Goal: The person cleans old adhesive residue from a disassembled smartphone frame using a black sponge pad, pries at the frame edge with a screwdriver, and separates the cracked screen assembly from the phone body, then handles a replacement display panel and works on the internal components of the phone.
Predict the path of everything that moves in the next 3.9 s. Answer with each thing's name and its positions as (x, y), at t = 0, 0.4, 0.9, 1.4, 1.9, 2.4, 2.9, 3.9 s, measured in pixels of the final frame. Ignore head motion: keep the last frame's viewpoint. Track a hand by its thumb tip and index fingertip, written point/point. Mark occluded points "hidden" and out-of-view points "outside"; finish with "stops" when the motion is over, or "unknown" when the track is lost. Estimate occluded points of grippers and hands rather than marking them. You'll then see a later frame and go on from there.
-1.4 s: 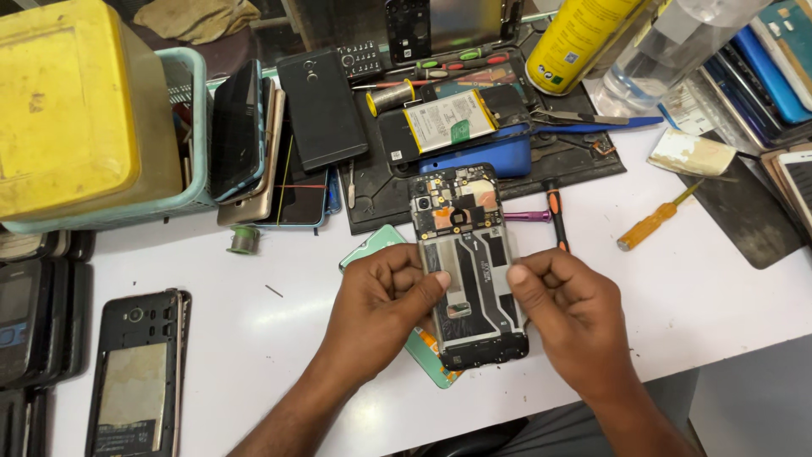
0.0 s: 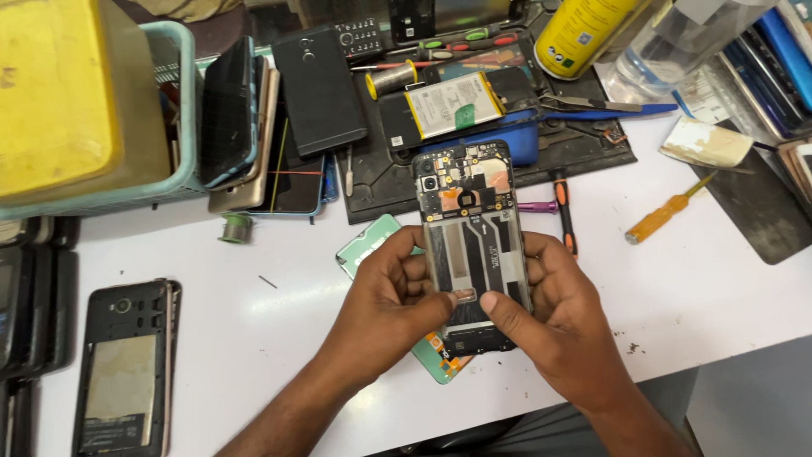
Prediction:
disassembled smartphone frame: (472, 249) (475, 246) (480, 245) (483, 250) (484, 252) (466, 251) (434, 237) (425, 239)
left hand: (453, 299)/(457, 244) (462, 300)/(461, 243) (464, 302)/(466, 250) (466, 308)/(469, 257) (459, 303)/(471, 255) (444, 267)/(457, 265) (436, 268)/(440, 256) (434, 277)/(433, 262)
right hand: (491, 296)/(496, 249) (493, 295)/(497, 245) (496, 297)/(500, 245) (496, 302)/(504, 249) (501, 307)/(508, 253) (494, 297)/(508, 227) (468, 297)/(464, 273) (487, 273)/(493, 261)

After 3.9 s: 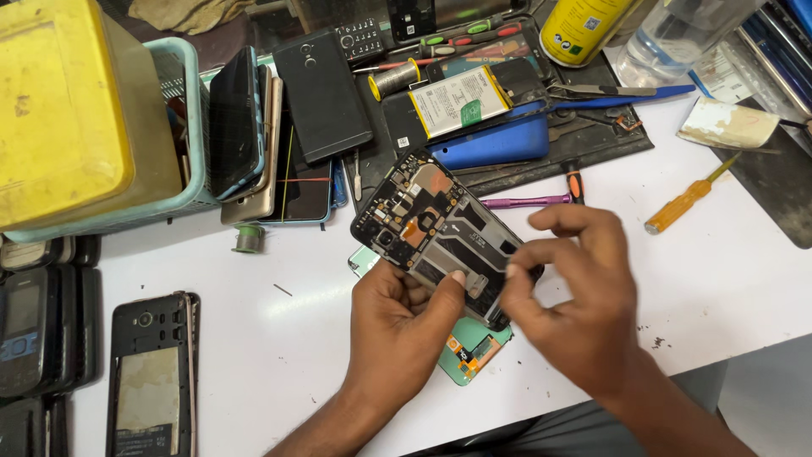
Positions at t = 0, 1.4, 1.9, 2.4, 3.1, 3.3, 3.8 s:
disassembled smartphone frame: (445, 240) (417, 223) (436, 222) (335, 186) (349, 195) (369, 198) (338, 323)
green-backed display panel: (430, 305) (430, 305) (430, 305) (447, 323) (452, 335) (452, 335) (486, 294)
black sponge pad with gold lettering: hidden hidden hidden (495, 251) (520, 246) (570, 239) (584, 241)
orange and black screwdriver: (576, 193) (576, 193) (576, 193) (576, 193) (576, 193) (637, 208) (674, 237)
left hand: (456, 278)/(455, 264) (436, 259)/(444, 259) (438, 256)/(439, 248) (333, 218)/(348, 207) (338, 225)/(356, 214) (353, 231)/(362, 213) (323, 344)/(322, 343)
right hand: (511, 272)/(517, 259) (546, 316)/(541, 320) (565, 305)/(580, 305) (462, 378)/(484, 296) (542, 264)/(547, 238) (556, 275)/(569, 227) (524, 336)/(534, 258)

